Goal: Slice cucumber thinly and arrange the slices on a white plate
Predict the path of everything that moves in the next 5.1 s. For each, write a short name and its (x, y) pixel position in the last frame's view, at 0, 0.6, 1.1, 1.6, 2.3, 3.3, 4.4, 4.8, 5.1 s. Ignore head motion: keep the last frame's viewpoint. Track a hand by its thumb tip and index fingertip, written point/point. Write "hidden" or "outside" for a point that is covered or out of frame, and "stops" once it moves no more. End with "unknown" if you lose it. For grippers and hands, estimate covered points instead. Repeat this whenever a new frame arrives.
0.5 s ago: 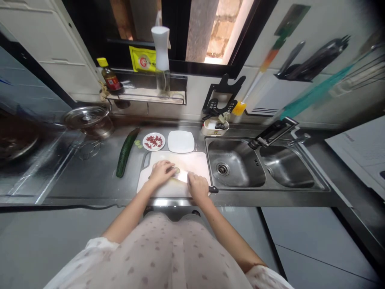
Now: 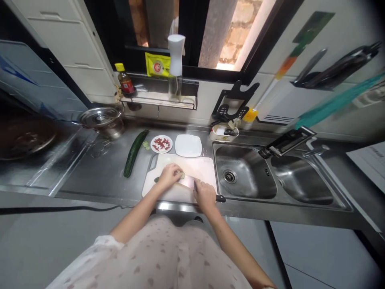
kitchen knife with black handle: (189, 182) (195, 180) (196, 179) (195, 178) (193, 176) (184, 171) (181, 178) (181, 177) (179, 175)
cut cucumber piece: (161, 178) (161, 178) (161, 178) (161, 178) (161, 178) (170, 175) stops
thin cucumber slice: (182, 175) (162, 159) stops
left hand: (182, 174)/(182, 173) (162, 159)/(161, 158) (160, 157)/(161, 155) (163, 159)/(162, 158) (162, 164)/(162, 163) (173, 173)/(174, 171) (174, 176)/(177, 173) stops
right hand: (196, 189)/(196, 181) (204, 189)/(203, 183) (204, 188)/(204, 182) (203, 187)/(202, 181) (201, 185)/(200, 180) (189, 180)/(189, 182) (188, 187)/(186, 188) (188, 188)/(185, 188) (185, 185)/(183, 185)

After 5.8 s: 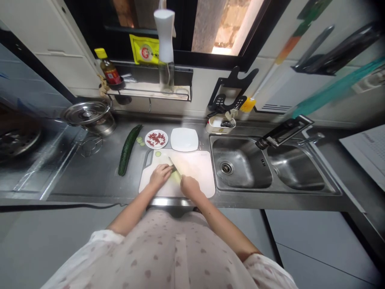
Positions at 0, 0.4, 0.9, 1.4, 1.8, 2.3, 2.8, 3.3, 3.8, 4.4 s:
right hand: (184, 180)/(182, 181) (181, 176)/(180, 176) (182, 178)/(180, 178) (179, 174)/(177, 173) (183, 179)/(181, 179) stops

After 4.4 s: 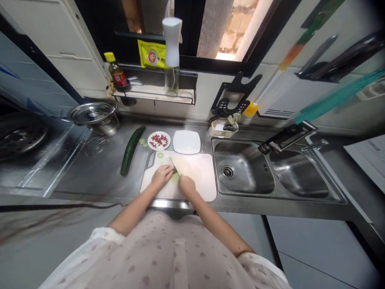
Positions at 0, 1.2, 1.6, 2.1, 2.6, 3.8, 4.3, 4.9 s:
kitchen knife with black handle: (176, 169) (175, 169) (177, 170) (181, 178) (183, 182) (189, 183) (190, 181) (193, 178)
thin cucumber slice: hidden hidden hidden hidden hidden (183, 176) (175, 165) (163, 155)
left hand: (172, 172)/(175, 169) (173, 172)/(175, 169) (173, 172)/(175, 169) (173, 172)/(175, 169) (172, 171)/(175, 169) (182, 178)/(182, 175) (174, 164)/(174, 164) (161, 156)/(161, 152)
right hand: (183, 180)/(180, 180) (182, 177)/(180, 178) (183, 180)/(181, 180) (189, 190)/(186, 190) (192, 197)/(189, 195) (195, 185)/(193, 178) (201, 188)/(199, 180) (204, 186)/(203, 178)

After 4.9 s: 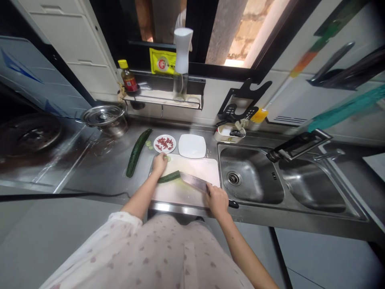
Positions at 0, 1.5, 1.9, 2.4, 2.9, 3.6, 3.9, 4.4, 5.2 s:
kitchen knife with black handle: (197, 183) (191, 175) (189, 171) (184, 173) (182, 175) (184, 178) (181, 174) (184, 178) (183, 177)
left hand: (166, 159)/(166, 155) (172, 173)/(173, 173) (174, 174)/(175, 174) (177, 175)/(179, 173) stops
right hand: (209, 192)/(207, 184) (198, 185)/(195, 184) (193, 183)/(192, 185) (189, 182)/(189, 183) (188, 184)/(187, 185) (191, 189)/(189, 189) stops

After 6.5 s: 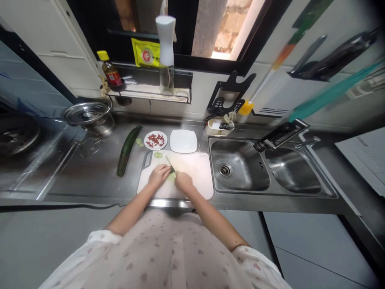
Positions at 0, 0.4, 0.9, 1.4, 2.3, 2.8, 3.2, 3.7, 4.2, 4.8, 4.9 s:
kitchen knife with black handle: (172, 167) (176, 173) (174, 170) (175, 172) (175, 172) (174, 170) (176, 174) (176, 173) (174, 171) (178, 177) (179, 178)
right hand: (178, 178)/(176, 177) (183, 183)/(181, 184) (181, 181)/(179, 181) (182, 182)/(179, 182) (182, 183)/(180, 183) (182, 182)/(179, 182) (183, 184)/(181, 185) (183, 184)/(181, 184) (182, 183)/(180, 183) (186, 190)/(184, 190) (186, 192)/(184, 191)

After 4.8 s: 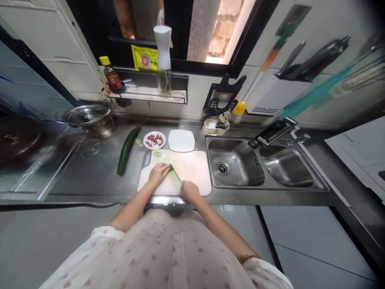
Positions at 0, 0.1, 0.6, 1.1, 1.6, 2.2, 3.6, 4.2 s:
kitchen knife with black handle: (177, 175) (178, 176) (180, 175) (183, 172) (185, 175) (187, 174) (189, 171) (187, 170)
thin cucumber slice: hidden hidden (177, 170) (177, 167) (177, 168) (175, 164) (161, 155) (160, 155)
left hand: (169, 168)/(171, 166) (169, 168)/(171, 166) (169, 167)/(170, 165) (163, 162)/(165, 159) (177, 169)/(177, 166) (172, 164)/(173, 163) (160, 156)/(161, 154) (164, 162)/(164, 160)
right hand: (185, 187)/(183, 187) (185, 188)/(183, 188) (187, 186)/(187, 186) (193, 180)/(191, 177) (194, 180)/(192, 173) (196, 182)/(196, 175) (198, 180)/(198, 173) (194, 176)/(194, 175)

